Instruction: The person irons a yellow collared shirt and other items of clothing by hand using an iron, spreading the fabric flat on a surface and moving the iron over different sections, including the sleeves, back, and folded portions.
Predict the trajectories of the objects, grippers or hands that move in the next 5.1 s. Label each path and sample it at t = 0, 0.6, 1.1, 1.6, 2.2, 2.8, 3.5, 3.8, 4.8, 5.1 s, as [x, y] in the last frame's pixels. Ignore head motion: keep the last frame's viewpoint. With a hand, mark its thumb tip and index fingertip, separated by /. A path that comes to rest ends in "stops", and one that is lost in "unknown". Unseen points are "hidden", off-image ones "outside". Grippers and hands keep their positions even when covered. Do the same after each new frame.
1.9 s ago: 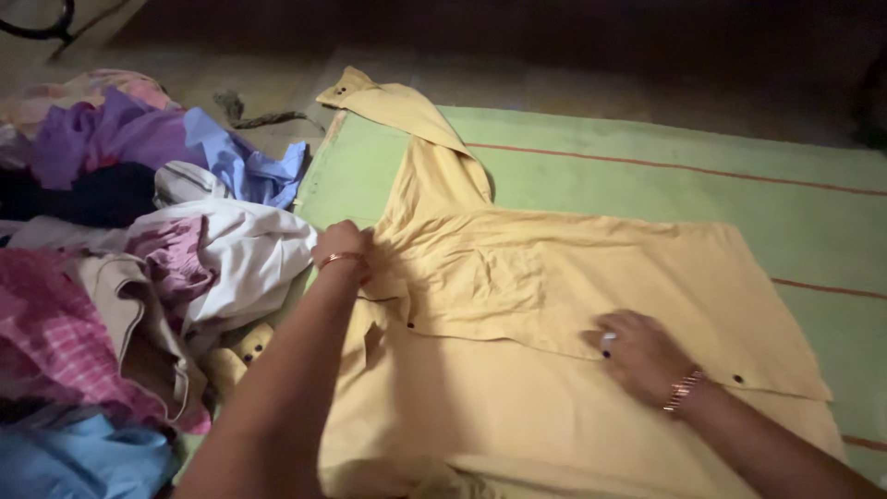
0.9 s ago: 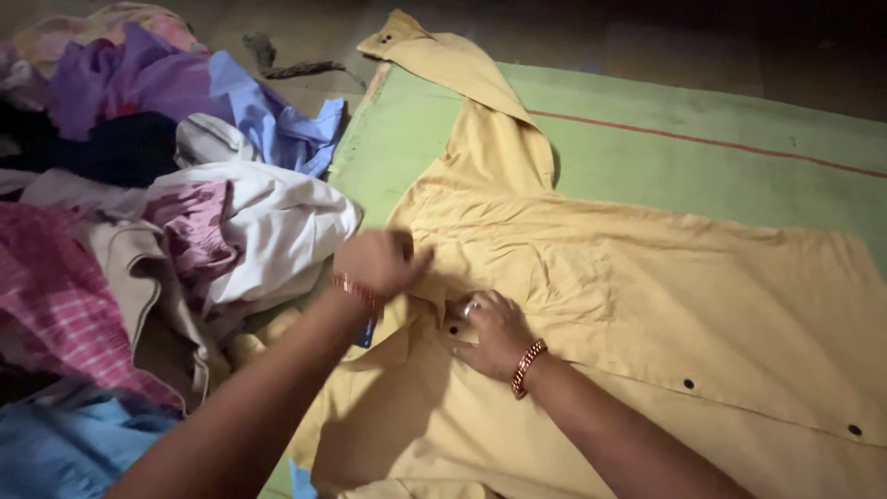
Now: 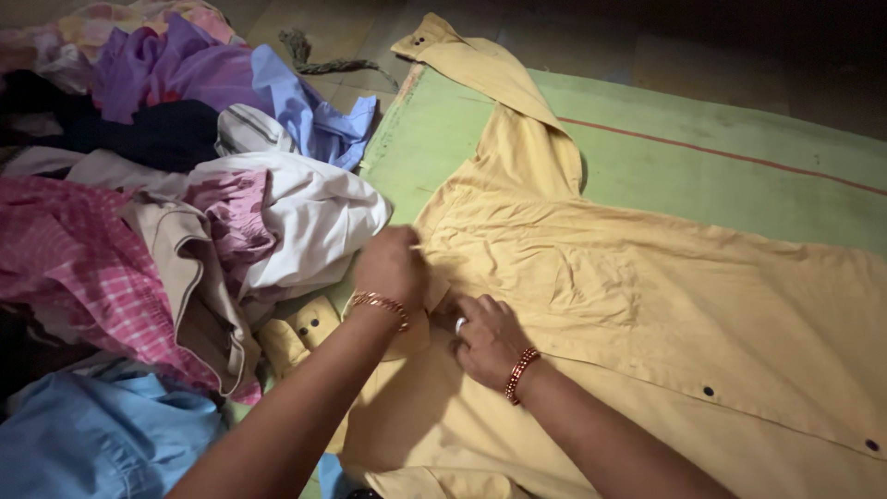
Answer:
yellow collared shirt: [603, 340] [608, 333] [566, 321] [574, 320] [552, 310] stops
left hand: [417, 255]/[417, 249] [506, 235]/[513, 222] [538, 245]/[545, 227] [540, 247]/[544, 213] [652, 292]/[645, 263] [665, 299]/[648, 258] [677, 304]/[658, 255] [679, 305]/[672, 250] [713, 284]/[700, 236] [680, 254]/[667, 221]
right hand: [462, 341]/[451, 329] [467, 343]/[441, 322] [562, 285]/[547, 275] [684, 301]/[684, 274] [842, 267]/[850, 268] [838, 256]/[833, 252] [850, 237]/[856, 228] [854, 245]/[856, 239] [782, 282]/[837, 261] [774, 256]/[808, 232]

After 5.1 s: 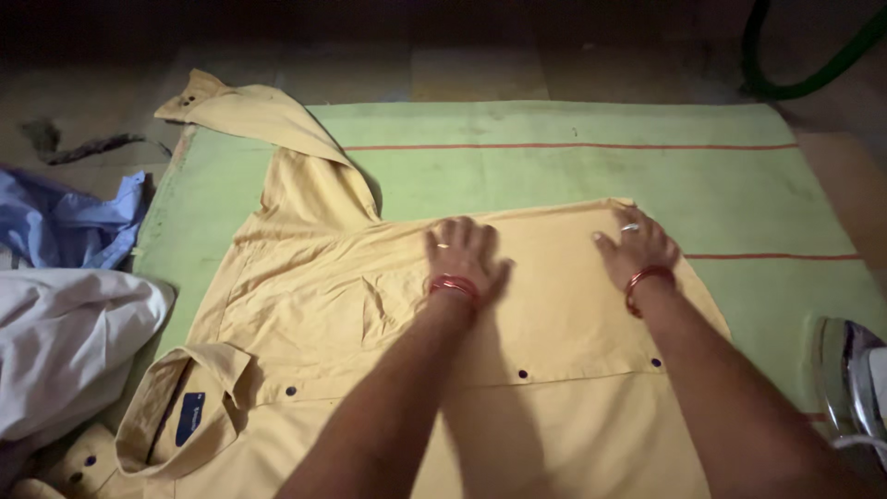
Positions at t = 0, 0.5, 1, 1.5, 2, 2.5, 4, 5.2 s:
yellow collared shirt: [409, 353] [422, 344] [417, 352] [426, 344] [435, 342] [435, 353] [423, 352] [418, 364]
yellow and white electric iron: [856, 381] [856, 381] [856, 381] [856, 381] outside outside [686, 294] [641, 270]
left hand: [506, 265]/[489, 234] [405, 222]/[395, 200] [444, 266]/[457, 236] [489, 323]/[493, 278] outside [374, 377]/[360, 345] [295, 363]/[298, 362] [278, 369]/[281, 370]
right hand: [595, 238]/[617, 208] [595, 234]/[628, 202] [555, 258]/[594, 225] [723, 290]/[765, 273] outside [794, 318]/[839, 304] [675, 248]/[723, 236] [650, 235]/[693, 218]

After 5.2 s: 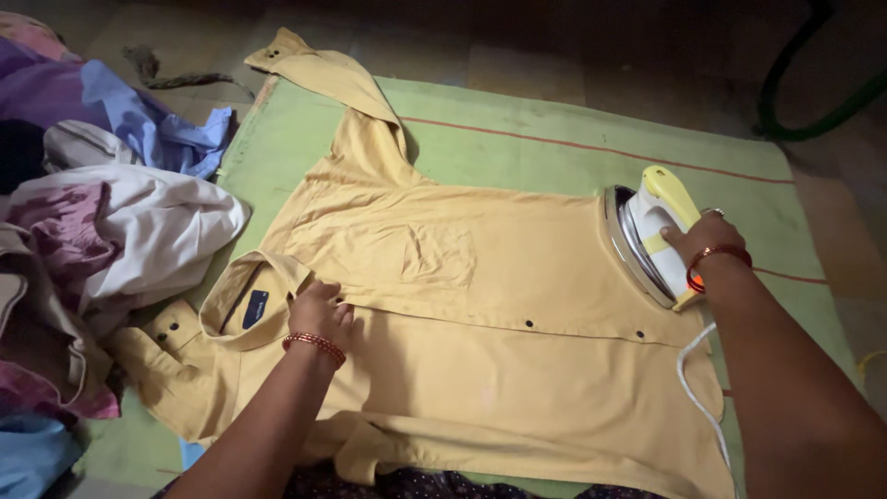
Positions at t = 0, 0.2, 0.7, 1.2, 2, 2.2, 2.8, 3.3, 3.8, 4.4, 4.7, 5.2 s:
yellow and white electric iron: [654, 236] [654, 241] [642, 290] [561, 291] [562, 260] [622, 248] [594, 226] [472, 208] [499, 212] [651, 255] [580, 261] [405, 253]
left hand: [332, 285]/[333, 287] [336, 286]/[336, 287] [330, 289]/[328, 294] [343, 296]/[346, 295] [334, 291]/[335, 301] [339, 293]/[340, 295] [343, 303]/[343, 295] [348, 310]/[346, 301] [350, 308]/[348, 300] [361, 307]/[360, 298] stops
right hand: [663, 233]/[704, 226] [664, 239]/[702, 229] [679, 286]/[678, 266] [587, 282]/[590, 262] [594, 254]/[599, 228] [639, 237]/[666, 220] [626, 223]/[632, 192] [498, 197]/[496, 177] [527, 199]/[535, 188] [675, 256]/[694, 239] [607, 263]/[615, 228] [433, 246]/[436, 227]

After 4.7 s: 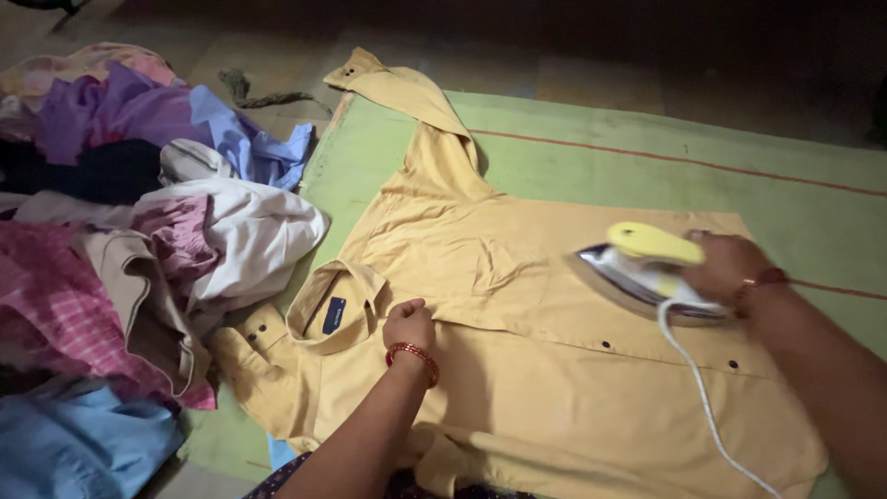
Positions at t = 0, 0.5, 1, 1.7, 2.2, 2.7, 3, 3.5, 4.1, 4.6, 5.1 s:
yellow and white electric iron: [651, 270] [474, 260] [541, 256] [480, 218] [447, 217] [562, 242] [529, 248] [442, 235] [415, 242] [396, 250] [387, 239]
left hand: [424, 311]/[421, 303] [429, 309]/[426, 301] [358, 262]/[354, 255] [370, 259]/[362, 255] [359, 264]/[346, 260] [399, 199]/[377, 198] [384, 181]/[377, 188] [369, 190]/[372, 180] [343, 287]/[345, 279] [340, 291]/[341, 289] [358, 304]/[346, 300]
right hand: [680, 272]/[688, 236] [498, 254]/[500, 235] [573, 244]/[576, 225] [503, 208]/[506, 194] [468, 208]/[468, 196] [591, 239]/[598, 219] [529, 240]/[560, 234] [430, 222]/[470, 223] [407, 251]/[440, 224] [399, 258]/[420, 227] [395, 240]/[409, 222]

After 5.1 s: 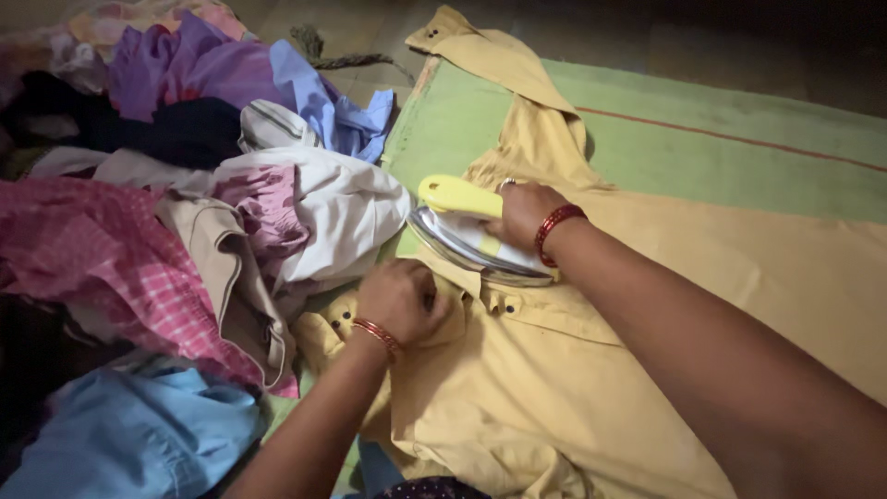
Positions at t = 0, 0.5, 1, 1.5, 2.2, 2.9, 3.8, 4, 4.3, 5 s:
yellow and white electric iron: [474, 229] [468, 228] [478, 218] [648, 288] [620, 299] [556, 285] [788, 307] [792, 291] [676, 249] [564, 206]
left hand: [442, 298]/[427, 292] [449, 295]/[459, 261] [459, 319]/[453, 306] [462, 309]/[450, 305] [449, 299]/[447, 298] [449, 296]/[446, 293] stops
right hand: [485, 231]/[498, 211] [484, 233]/[498, 206] [471, 213]/[506, 194] [694, 289]/[688, 258] [674, 293]/[656, 265] [605, 277]/[589, 249] [833, 316]/[844, 277] [830, 295]/[854, 267] [721, 253]/[717, 219] [597, 200]/[603, 184]

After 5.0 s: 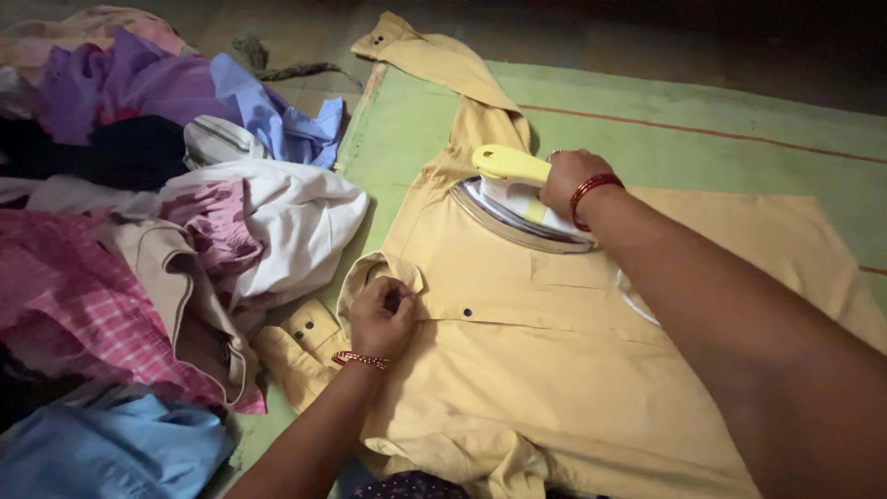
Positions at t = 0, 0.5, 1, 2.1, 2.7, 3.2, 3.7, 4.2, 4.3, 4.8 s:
yellow collared shirt: [565, 316] [564, 313] [561, 312] [555, 310] [557, 315] [556, 315] [544, 307] [535, 301] [534, 304] [529, 297]
yellow and white electric iron: [520, 201] [643, 216] [832, 236] [464, 204] [425, 234] [515, 213] [697, 244] [797, 247] [799, 256] outside
left hand: [408, 295]/[404, 296] [405, 295]/[403, 295] [399, 296]/[395, 294] [403, 296]/[401, 299] [404, 298]/[399, 297] [402, 295]/[399, 297] [391, 296]/[387, 293] [388, 303]/[380, 298] [386, 299]/[380, 296] [399, 292]/[382, 296]
right hand: [550, 192]/[554, 177] [667, 215]/[688, 197] [839, 221]/[871, 233] [491, 193]/[493, 181] [455, 230]/[456, 211] [528, 205]/[542, 184] [725, 243]/[746, 225] [844, 244]/[868, 231] [837, 259]/[863, 244] outside

